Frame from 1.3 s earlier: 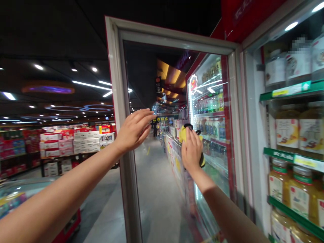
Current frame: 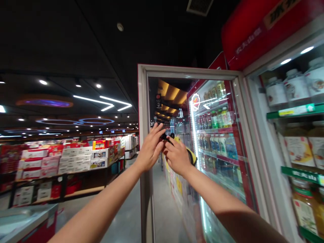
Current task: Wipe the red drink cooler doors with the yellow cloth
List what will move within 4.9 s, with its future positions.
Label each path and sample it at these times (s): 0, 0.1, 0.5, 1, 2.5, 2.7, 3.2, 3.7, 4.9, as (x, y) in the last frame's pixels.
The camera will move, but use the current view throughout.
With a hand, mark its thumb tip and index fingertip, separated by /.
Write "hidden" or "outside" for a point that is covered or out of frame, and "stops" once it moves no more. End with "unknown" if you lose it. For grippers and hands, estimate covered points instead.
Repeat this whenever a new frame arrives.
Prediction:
yellow cloth with black trim: (181, 150) (179, 148) (176, 138) (169, 121) (235, 121) (234, 120) (223, 115) (206, 113) (178, 149)
glass drink cooler door: (197, 199) (194, 198) (184, 196) (180, 199) (207, 197) (206, 195) (207, 193) (212, 198) (210, 217)
left hand: (162, 143)/(168, 131) (160, 141)/(165, 127) (154, 140)/(155, 124) (154, 137)/(155, 122) (165, 127)/(156, 117) (165, 126)/(156, 117) (165, 125)/(157, 121) (162, 123)/(158, 120) (160, 129)/(162, 124)
right hand: (165, 160)/(158, 155) (164, 156)/(156, 150) (161, 144)/(155, 138) (161, 126)/(154, 117) (232, 121)/(227, 107) (233, 121)/(228, 106) (221, 117)/(211, 107) (201, 118)/(192, 108) (164, 158)/(154, 153)

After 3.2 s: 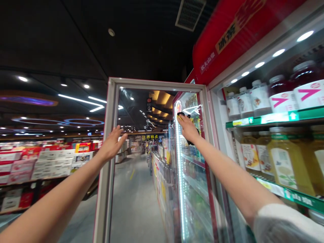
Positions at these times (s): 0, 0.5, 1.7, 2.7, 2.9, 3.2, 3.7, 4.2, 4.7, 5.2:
yellow cloth with black trim: (188, 127) (172, 124) (140, 158) (162, 159) (152, 166) (173, 155) (191, 153) (205, 141) (213, 150) (213, 180)
glass drink cooler door: (160, 201) (158, 206) (147, 224) (140, 227) (136, 227) (140, 225) (156, 207) (156, 197) (160, 201) (166, 208)
left hand: (128, 135)/(125, 130) (121, 134)/(124, 130) (117, 140)/(126, 134) (122, 157)/(127, 142) (122, 156)/(124, 140) (124, 155)/(123, 139) (143, 154)/(143, 136) (161, 167)/(169, 136) (164, 166)/(169, 135) (166, 162)/(170, 135)
right hand: (186, 129)/(178, 118) (167, 129)/(160, 119) (124, 167)/(115, 162) (155, 165)/(151, 151) (146, 169)/(137, 158) (167, 157)/(163, 143) (189, 155)/(183, 141) (204, 142)/(198, 128) (210, 152)/(203, 137) (208, 182)/(202, 166)

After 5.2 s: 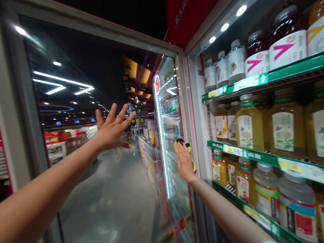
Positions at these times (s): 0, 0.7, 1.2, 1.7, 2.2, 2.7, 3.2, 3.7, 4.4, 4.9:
yellow cloth with black trim: (185, 155) (161, 173) (148, 190) (126, 201) (113, 223) (105, 233) outside (132, 207) (146, 238) outside
glass drink cooler door: (132, 189) (126, 194) (122, 200) (112, 209) (109, 213) (110, 204) (121, 208) (130, 228) outside outside
left hand: (133, 143)/(134, 113) (129, 148)/(134, 114) (127, 148)/(134, 121) (75, 172)/(92, 158) (78, 174)/(92, 156) (77, 181)/(89, 162) (75, 209)/(86, 191) (81, 242)/(79, 230) outside outside
right hand: (180, 157)/(174, 143) (156, 175)/(147, 166) (141, 191)/(130, 181) (117, 206)/(100, 197) (96, 234)/(77, 230) outside outside (129, 222)/(118, 215) outside/(132, 236) outside

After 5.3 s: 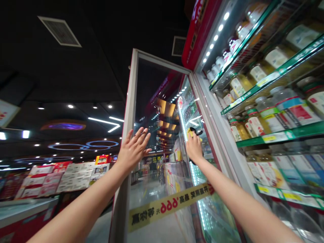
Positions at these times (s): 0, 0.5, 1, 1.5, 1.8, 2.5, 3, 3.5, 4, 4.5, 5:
yellow cloth with black trim: (193, 140) (196, 131) (215, 144) (209, 143) (196, 133) (188, 143) (182, 140) (165, 142) (155, 147) (157, 162) (157, 169)
glass drink cooler door: (167, 172) (172, 168) (174, 167) (174, 168) (172, 169) (171, 170) (172, 172) (172, 172) (171, 172) (172, 170) (172, 170)
left hand: (148, 147)/(151, 133) (168, 150)/(166, 134) (169, 151)/(165, 134) (171, 152)/(166, 134) (169, 151)/(165, 135) (169, 152)/(165, 136) (159, 158)/(162, 144) (145, 164)/(149, 162) (135, 180)/(145, 174) (129, 184)/(137, 179) (131, 181)/(137, 180)
right hand: (186, 140)/(185, 132) (192, 132)/(188, 125) (212, 142)/(208, 134) (207, 142)/(200, 135) (192, 134)/(188, 127) (184, 144)/(176, 137) (177, 141)/(170, 133) (160, 144)/(151, 136) (149, 153)/(137, 148) (148, 171)/(135, 169) (150, 177)/(138, 169)

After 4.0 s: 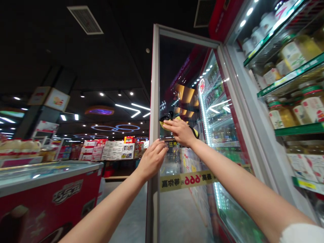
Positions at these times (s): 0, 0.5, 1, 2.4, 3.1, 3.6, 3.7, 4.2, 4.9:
yellow cloth with black trim: (178, 126) (180, 141) (180, 147) (209, 136) (234, 125) (220, 114) (229, 111) (248, 136) (245, 114)
left hand: (162, 153)/(170, 149) (157, 155)/(163, 152) (158, 153)/(163, 154) (194, 144)/(192, 131) (198, 147)/(195, 132) (198, 147)/(193, 132) (198, 148)/(193, 132) (198, 146)/(195, 131) (201, 148)/(194, 132)
right hand: (173, 132)/(162, 126) (172, 148)/(160, 144) (174, 153)/(163, 145) (203, 136)/(198, 127) (230, 123)/(226, 115) (217, 115)/(212, 107) (227, 112)/(221, 104) (243, 137)/(237, 127) (242, 113)/(238, 106)

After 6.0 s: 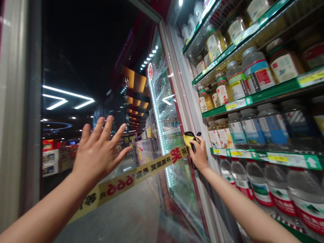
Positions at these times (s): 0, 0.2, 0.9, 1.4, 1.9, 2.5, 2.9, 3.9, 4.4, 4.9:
yellow cloth with black trim: (192, 144) (183, 123) (171, 136) (160, 136) (146, 137) (121, 149) (119, 153) (100, 186) (110, 203) (124, 161)
left hand: (132, 146)/(124, 124) (130, 146)/(125, 124) (130, 146)/(125, 125) (129, 148)/(124, 128) (90, 141)/(106, 133) (60, 148)/(87, 138) (40, 153)/(74, 136) (31, 173)/(51, 141) (39, 179)/(51, 144) (39, 175)/(49, 142)
right hand: (192, 146)/(188, 139) (181, 124)/(178, 117) (168, 135)/(164, 126) (154, 139)/(149, 131) (137, 139)/(133, 127) (108, 157)/(100, 144) (106, 162)/(95, 151) (75, 212)/(54, 210) (96, 221)/(75, 221) (117, 173)/(103, 160)

